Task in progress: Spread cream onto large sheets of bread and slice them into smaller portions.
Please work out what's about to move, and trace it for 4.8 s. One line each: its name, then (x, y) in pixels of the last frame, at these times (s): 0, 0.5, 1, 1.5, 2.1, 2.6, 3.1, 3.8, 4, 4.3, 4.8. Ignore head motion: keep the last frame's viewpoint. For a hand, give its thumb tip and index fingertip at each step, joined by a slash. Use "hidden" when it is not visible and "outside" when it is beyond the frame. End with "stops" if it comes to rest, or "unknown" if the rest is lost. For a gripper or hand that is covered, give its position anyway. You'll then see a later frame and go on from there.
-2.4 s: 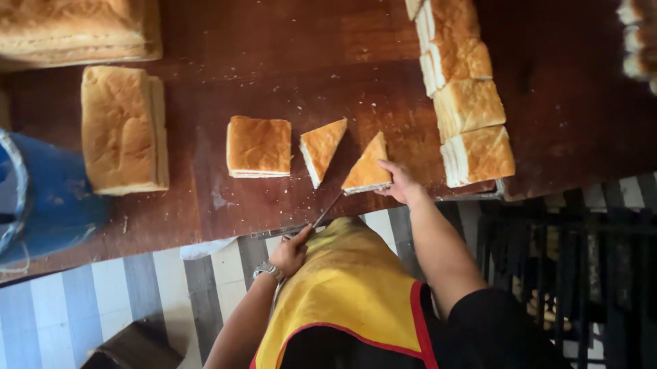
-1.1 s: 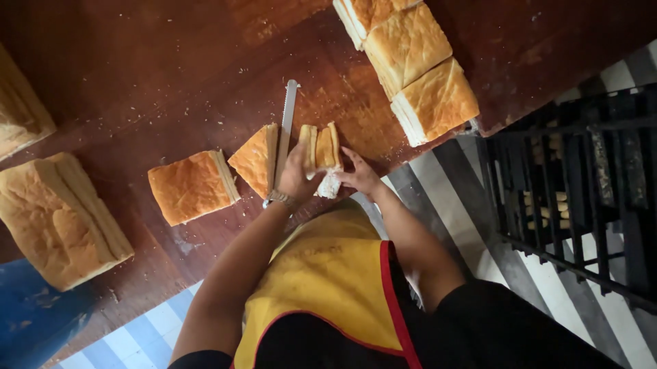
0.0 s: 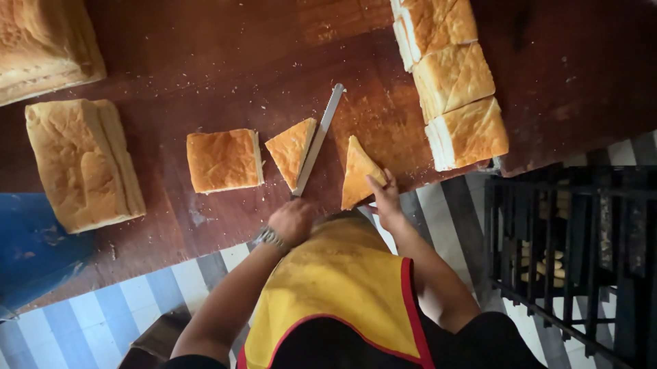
long bread knife: (318, 140) (320, 143) (160, 159) (146, 158) (146, 158) (146, 158) (146, 158) (146, 158) (146, 158) (146, 158) (160, 183)
triangular cream sandwich half: (360, 174) (355, 169) (305, 145) (306, 146) (317, 21) outside outside stops
triangular cream sandwich half: (292, 151) (292, 151) (292, 151) (292, 151) (291, 1) outside outside stops
square golden-crusted bread piece: (224, 160) (224, 160) (224, 160) (224, 160) (224, 160) (224, 160) (224, 160) (234, 167) (251, 160) (250, 165) (251, 156)
left hand: (314, 219)/(316, 205) (302, 221)/(300, 212) (202, 215)/(187, 213) (288, 178)/(280, 173) (302, 64)/(272, 52) outside (290, 47)/(278, 29) (179, 140)/(218, 139) (182, 160)/(172, 157) (206, 223)/(177, 214) (205, 241)/(200, 232)
right hand: (369, 178)/(381, 169) (376, 167)/(377, 161) (330, 139)/(330, 138) (329, 149)/(321, 165) (322, 62)/(309, 75) outside (316, 54)/(315, 38) (265, 157)/(260, 145) (287, 177)/(287, 157) (278, 214)/(271, 188) (290, 141)/(285, 132)

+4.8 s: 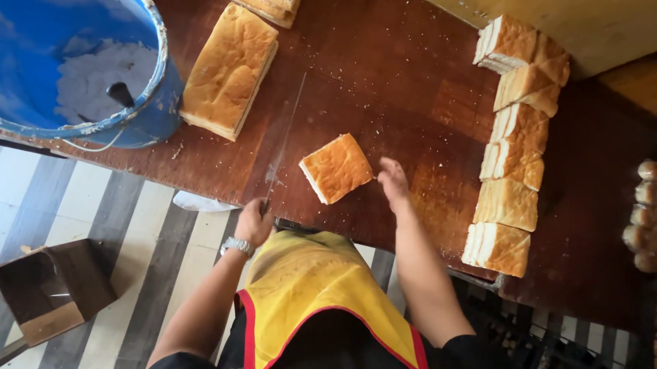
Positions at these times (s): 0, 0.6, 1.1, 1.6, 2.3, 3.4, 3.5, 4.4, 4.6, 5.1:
long bread knife: (284, 146) (298, 148) (308, 131) (331, 140) stops
square golden-crusted bread piece: (336, 168) (326, 172) (411, 199) (420, 229) (464, 238) (454, 240) (451, 240) (419, 198) (410, 170) (387, 187)
square bread slice: hidden hidden (331, 178) (334, 188) (418, 181) (415, 190) (415, 190) hidden hidden hidden
square bread slice: hidden hidden hidden hidden (347, 165) (411, 196) (415, 193) (472, 177) (472, 177) hidden
left hand: (267, 212)/(263, 202) (276, 212)/(268, 194) (298, 184)/(302, 168) (342, 181)/(354, 178) (405, 183)/(413, 179) (390, 194)/(389, 183) (400, 196)/(397, 187) (430, 178)/(433, 158) (406, 166)/(396, 148) (379, 195)/(367, 187)
right hand: (377, 175)/(374, 166) (341, 172)/(349, 171) (439, 211)/(434, 190) (444, 239)/(436, 223) (492, 258)/(489, 236) (484, 254)/(481, 232) (484, 254)/(481, 232) (466, 190)/(436, 177) (464, 174)/(430, 162) (414, 180)/(414, 168)

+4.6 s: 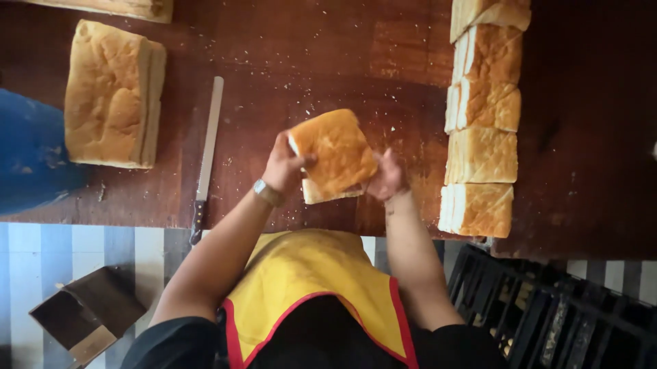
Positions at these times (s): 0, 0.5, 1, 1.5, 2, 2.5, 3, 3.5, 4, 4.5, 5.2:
long bread knife: (207, 159) (207, 159) (207, 159) (207, 159) (185, 156) (274, 144) (247, 204) (271, 181) (273, 177) (250, 210) (308, 134)
square golden-crusted bread piece: (333, 151) (328, 167) (336, 171) (332, 175) (307, 163) (290, 162) (293, 160) (284, 165) (286, 158) (288, 166) (288, 165)
left hand: (314, 155)/(303, 132) (312, 182)/(302, 173) (326, 180)/(301, 147) (305, 155)/(291, 147) (200, 218)/(184, 195) (240, 231)/(241, 209) (224, 243)/(227, 223) (244, 224)/(251, 200) (249, 220)/(254, 198) (235, 237)/(246, 210) (246, 221)/(259, 193)
right hand: (385, 149)/(351, 138) (350, 156)/(352, 139) (365, 153)/(351, 149) (365, 170)/(351, 161) (328, 167)/(328, 153) (304, 151)/(321, 131) (315, 151)/(329, 135) (306, 155)/(318, 139) (304, 153)/(315, 135) (263, 171)/(264, 142) (262, 170)/(261, 143)

